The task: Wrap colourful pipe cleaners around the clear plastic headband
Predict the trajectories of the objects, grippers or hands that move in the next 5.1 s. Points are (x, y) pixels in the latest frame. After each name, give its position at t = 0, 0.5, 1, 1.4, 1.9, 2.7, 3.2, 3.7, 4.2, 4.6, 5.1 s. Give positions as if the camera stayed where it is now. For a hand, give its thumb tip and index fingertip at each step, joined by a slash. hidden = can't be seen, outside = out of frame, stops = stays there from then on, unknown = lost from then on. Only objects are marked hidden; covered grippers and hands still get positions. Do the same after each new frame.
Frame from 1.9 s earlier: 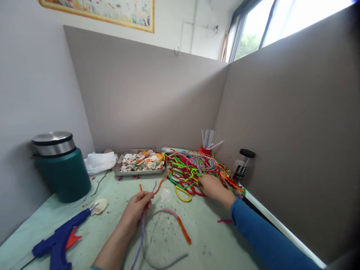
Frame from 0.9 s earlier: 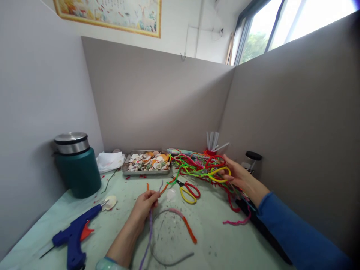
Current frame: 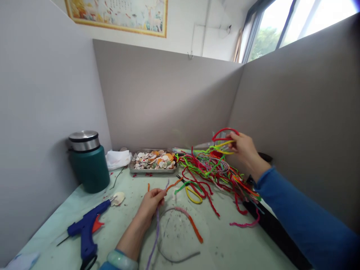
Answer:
red and yellow scissors: (219, 143) (203, 151) (165, 199) (163, 201) (165, 202) (188, 192) (184, 196) stops
red and yellow scissors: (194, 191) (194, 191) (194, 191) (194, 190) (202, 182) stops
purple pipe cleaner: (158, 225) (158, 222) (150, 221) (149, 222) (148, 222) (157, 220) (156, 219) (160, 220) stops
left hand: (169, 190)/(166, 196) (165, 186)/(165, 191) (159, 185)/(159, 185) (158, 184)/(158, 185) (157, 183)/(159, 185) (160, 185)/(161, 183) (162, 185)/(161, 186) stops
right hand: (233, 130)/(232, 135) (216, 147)/(213, 149) (181, 223)/(166, 207) (193, 188)/(189, 188) (179, 187)/(171, 196) (187, 196)/(182, 181) (186, 200)/(180, 189) stops

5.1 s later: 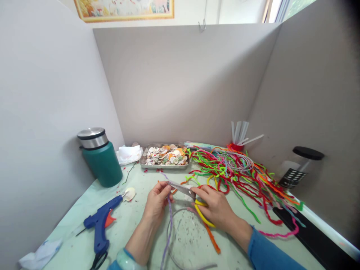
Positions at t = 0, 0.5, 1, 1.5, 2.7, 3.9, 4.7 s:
red and yellow scissors: (195, 200) (195, 200) (195, 201) (195, 201) (200, 193) (220, 195) (220, 195)
purple pipe cleaner: (172, 222) (171, 222) (172, 222) (172, 223) (165, 224) (164, 233) (164, 233)
left hand: (173, 187)/(170, 184) (173, 186)/(170, 184) (173, 186)/(170, 185) (173, 186)/(169, 186) (172, 184)/(171, 186) (180, 190)/(179, 194) (182, 189)/(181, 193)
right hand: (196, 203)/(191, 190) (193, 208)/(190, 192) (193, 208)/(190, 193) (193, 209)/(189, 194) (203, 196)/(199, 184) (184, 189)/(180, 190) (184, 187)/(182, 187)

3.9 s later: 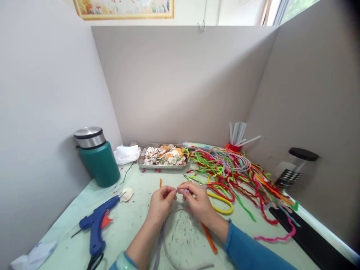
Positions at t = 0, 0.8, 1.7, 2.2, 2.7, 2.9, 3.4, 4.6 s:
purple pipe cleaner: (161, 234) (162, 234) (163, 230) (159, 236) (160, 231) (162, 228) (161, 235) (183, 193)
left hand: (178, 190)/(177, 195) (180, 190)/(179, 193) (181, 190)/(181, 194) (180, 190)/(179, 193) (181, 191)/(180, 197) (181, 192)/(182, 197) (182, 192)/(178, 195) (182, 193)/(186, 200)
right hand: (182, 190)/(178, 191) (182, 187)/(179, 187) (185, 184)/(186, 187) (181, 187)/(181, 191) (184, 185)/(184, 190) (186, 182)/(186, 188) (181, 188)/(181, 191) (190, 180)/(190, 186)

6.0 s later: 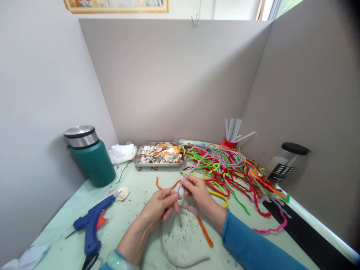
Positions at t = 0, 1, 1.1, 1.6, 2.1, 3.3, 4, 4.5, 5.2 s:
purple pipe cleaner: (190, 173) (191, 152) (200, 150) (196, 149) (187, 158) (182, 158) (187, 164) (201, 164) (228, 207)
clear headband partly wrapped in orange and pink: (164, 218) (164, 218) (164, 218) (168, 212) (172, 198) (174, 198) (174, 191) (170, 186) (168, 187)
left hand: (178, 192)/(181, 199) (177, 189)/(177, 199) (179, 192)/(176, 201) (178, 204)/(175, 203) (172, 198)/(176, 202) (177, 200)/(178, 201) (176, 194)/(180, 194) (173, 187)/(176, 192) (172, 184)/(172, 195)
right hand: (183, 179)/(186, 187) (180, 182)/(182, 188) (179, 184)/(181, 188) (182, 185)/(184, 191) (179, 190)/(183, 195) (178, 189)/(182, 194) (181, 186)/(182, 188) (179, 185)/(180, 192) (176, 193)/(174, 196)

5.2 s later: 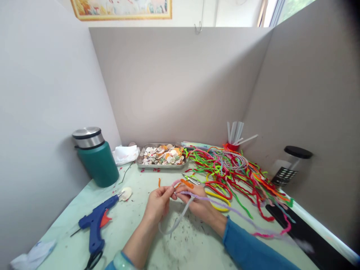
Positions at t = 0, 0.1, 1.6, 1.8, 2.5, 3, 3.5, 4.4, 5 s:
purple pipe cleaner: (229, 209) (227, 214) (199, 229) (200, 234) (196, 234) (173, 229) (127, 186) (170, 162) (191, 165)
clear headband partly wrapped in orange and pink: (170, 188) (170, 188) (170, 188) (173, 190) (174, 193) (174, 192) (175, 195) (180, 198) (178, 192)
left hand: (174, 185)/(174, 196) (175, 186)/(175, 193) (173, 187)/(173, 193) (175, 190)/(174, 196) (179, 196)/(182, 196) (179, 191)/(182, 199) (179, 192)/(179, 198) (183, 199)/(186, 202) (181, 193)/(184, 194)
right hand: (179, 194)/(176, 197) (180, 193)/(177, 195) (182, 192)/(177, 187) (184, 189)/(178, 185) (180, 192)/(180, 192) (181, 192)/(179, 193) (182, 190)/(177, 190) (183, 190)/(185, 192) (185, 191)/(186, 191)

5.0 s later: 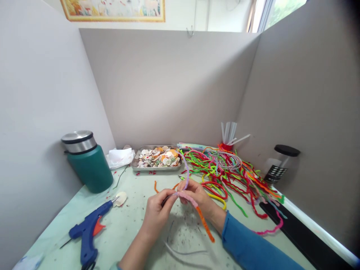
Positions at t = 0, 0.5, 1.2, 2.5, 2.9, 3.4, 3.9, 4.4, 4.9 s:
purple pipe cleaner: (186, 167) (184, 167) (188, 168) (189, 169) (187, 170) (186, 170) (190, 171) (189, 176) (196, 181)
clear headband partly wrapped in orange and pink: (174, 194) (169, 187) (170, 190) (171, 191) (172, 191) (170, 189) (168, 190) (165, 190) (165, 190)
left hand: (177, 196)/(180, 196) (169, 187)/(172, 188) (174, 190)/(174, 190) (175, 191)/(174, 195) (175, 190)/(176, 194) (171, 188)/(174, 191) (169, 188)/(172, 191) (167, 187)/(168, 193) (166, 187)/(168, 190)
right hand: (180, 193)/(182, 193) (182, 186)/(182, 187) (177, 192)/(178, 190) (178, 192)/(176, 191) (178, 191)/(177, 191) (179, 189)/(178, 188) (176, 192)/(178, 193) (174, 195)/(173, 195) (173, 202)/(166, 201)

